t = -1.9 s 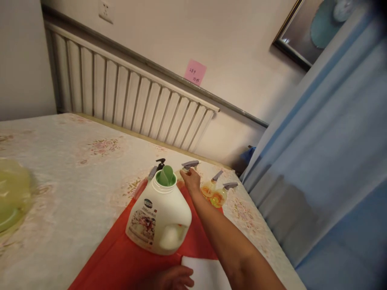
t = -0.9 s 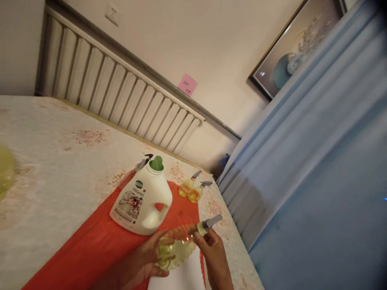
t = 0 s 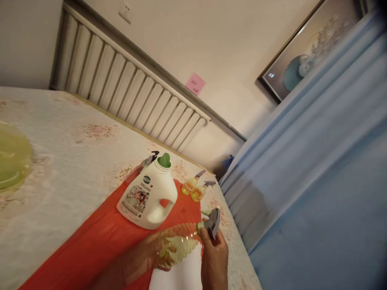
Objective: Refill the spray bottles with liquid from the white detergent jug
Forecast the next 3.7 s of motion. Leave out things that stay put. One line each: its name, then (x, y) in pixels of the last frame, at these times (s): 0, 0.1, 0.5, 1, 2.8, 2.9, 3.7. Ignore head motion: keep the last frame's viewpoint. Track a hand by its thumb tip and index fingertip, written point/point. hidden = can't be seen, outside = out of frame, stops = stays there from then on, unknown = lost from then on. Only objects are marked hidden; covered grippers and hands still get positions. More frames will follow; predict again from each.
ribbed yellow spray bottle body: (178, 243) (177, 244) (178, 247) (177, 244) (176, 230) (175, 229) (174, 225)
gray trigger spray head with tube: (212, 222) (211, 221) (213, 226) (211, 224) (263, 224) (259, 226) (217, 234)
left hand: (170, 242)/(183, 231) (167, 237)/(183, 232) (165, 235)/(178, 239) (166, 233)/(181, 232) (161, 226)/(172, 226) (160, 225)/(170, 227) (157, 221)/(167, 227)
right hand: (201, 225)/(203, 217) (202, 227)/(206, 214) (199, 230)/(207, 216) (202, 232)/(211, 209) (256, 227)/(259, 226) (252, 228)/(255, 229) (212, 237)/(214, 237)

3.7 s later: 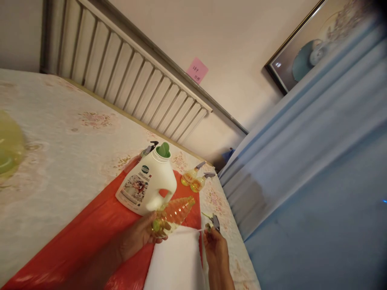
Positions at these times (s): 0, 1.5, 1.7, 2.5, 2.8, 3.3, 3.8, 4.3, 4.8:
ribbed yellow spray bottle body: (173, 214) (177, 225) (177, 226) (176, 227) (176, 230) (172, 231) (167, 233) stops
gray trigger spray head with tube: (215, 223) (183, 212) stops
left hand: (156, 211)/(166, 216) (164, 220)/(173, 216) (165, 222)/(173, 216) (164, 230)/(167, 211) (166, 240)/(169, 212) (162, 243)/(170, 213) (160, 250)/(170, 215) (160, 246)/(171, 218) (160, 247)/(171, 221)
right hand: (210, 226)/(212, 226) (196, 219)/(195, 209) (195, 220)/(194, 211) (192, 226)/(193, 217) (189, 228)/(191, 220) (184, 229)/(186, 221) (176, 235)/(176, 225) (172, 236)/(172, 224) (176, 227)/(176, 217)

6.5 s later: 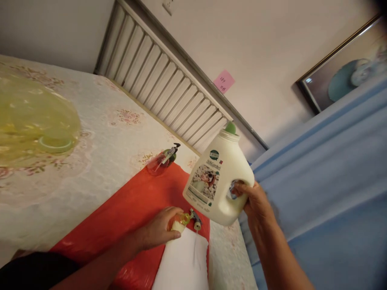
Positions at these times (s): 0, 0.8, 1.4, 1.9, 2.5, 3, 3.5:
white detergent jug: (218, 177) (235, 238) (227, 227) (227, 233) (226, 242) (230, 247) (235, 252)
ribbed yellow spray bottle body: (180, 223) (177, 214) (176, 210) (170, 200) (170, 200) (174, 211) hidden
left hand: (176, 234)/(183, 212) (178, 223)/(182, 203) (177, 220)/(180, 199) (170, 207)/(173, 189) (170, 208)/(172, 190) (173, 218)/(179, 201) unknown
right hand: (235, 186)/(239, 186) (246, 231)/(246, 230) (237, 220)/(241, 222) (241, 216)/(239, 223) (237, 223)/(226, 214) (240, 227)/(227, 217) (241, 231)/(229, 221)

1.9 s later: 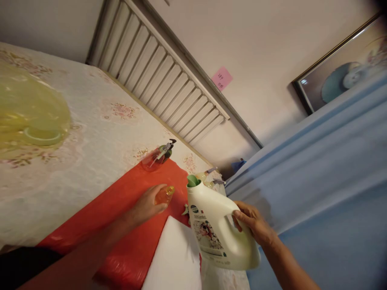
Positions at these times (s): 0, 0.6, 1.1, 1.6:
white detergent jug: (220, 227) (218, 235) (222, 240) (226, 244)
ribbed yellow spray bottle body: (164, 196) (164, 195) (168, 206) hidden
left hand: (164, 203)/(168, 185) (164, 203)/(167, 185) (167, 213)/(173, 196) unknown
right hand: (233, 210)/(231, 218) (229, 217)/(219, 209) (231, 221)/(220, 212) (233, 224)/(221, 215)

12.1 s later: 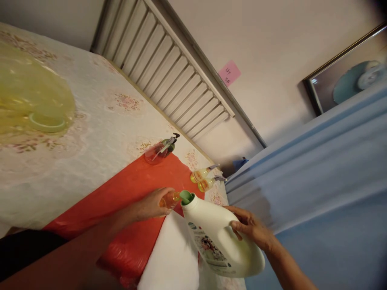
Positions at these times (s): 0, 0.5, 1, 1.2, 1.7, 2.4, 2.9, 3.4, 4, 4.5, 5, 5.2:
white detergent jug: (219, 238) (213, 215) (193, 176) (185, 173) (162, 172) stops
ribbed yellow spray bottle body: hidden (170, 200) (170, 201) (170, 204) (172, 212) stops
gray trigger spray head with tube: hidden hidden (194, 207) (194, 207) (194, 207) (194, 207) (194, 204) (242, 187) (257, 190) (209, 201) (198, 203) (197, 204)
right hand: (230, 223)/(220, 213) (224, 211)/(225, 208) (206, 184)/(205, 179) (200, 182)/(200, 177) (181, 183)/(180, 174) (195, 202)/(197, 203) (189, 209)/(192, 213) (222, 192)/(222, 187) (231, 194)/(235, 185) (191, 205)/(193, 194) (181, 209)/(181, 199) (180, 210)/(181, 200)

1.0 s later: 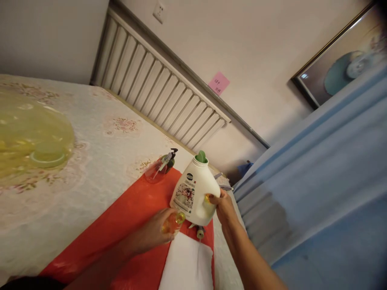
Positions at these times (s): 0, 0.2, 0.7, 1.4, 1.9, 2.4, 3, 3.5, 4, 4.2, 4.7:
white detergent jug: (195, 192) (187, 189) (163, 193) (159, 192) stops
ribbed yellow spray bottle body: (173, 223) (174, 227) (176, 236) (175, 234) (175, 235) (175, 234) (176, 234) (176, 234) (174, 234) (174, 234) (178, 238)
gray trigger spray head with tube: (199, 230) (199, 230) (199, 230) (199, 230) (199, 223) (240, 207) (250, 217) (207, 227) (195, 230) (195, 231) hidden
left hand: (175, 234)/(181, 213) (175, 238)/(182, 215) (171, 255)/(183, 227) (170, 248)/(182, 221) (170, 249)/(182, 222) (171, 249)/(182, 221) (172, 249)/(182, 222) (172, 249)/(183, 220) (174, 249)/(183, 221) (174, 249)/(183, 223) (177, 250)/(188, 223)
right hand: (210, 199)/(208, 193) (203, 197)/(202, 192) (182, 201)/(181, 192) (203, 219)/(204, 220) (197, 228)/(201, 232) (226, 207)/(226, 201) (235, 211)/(238, 199) (195, 225)/(197, 213) (185, 232)/(185, 220) (184, 233)/(184, 221) unknown

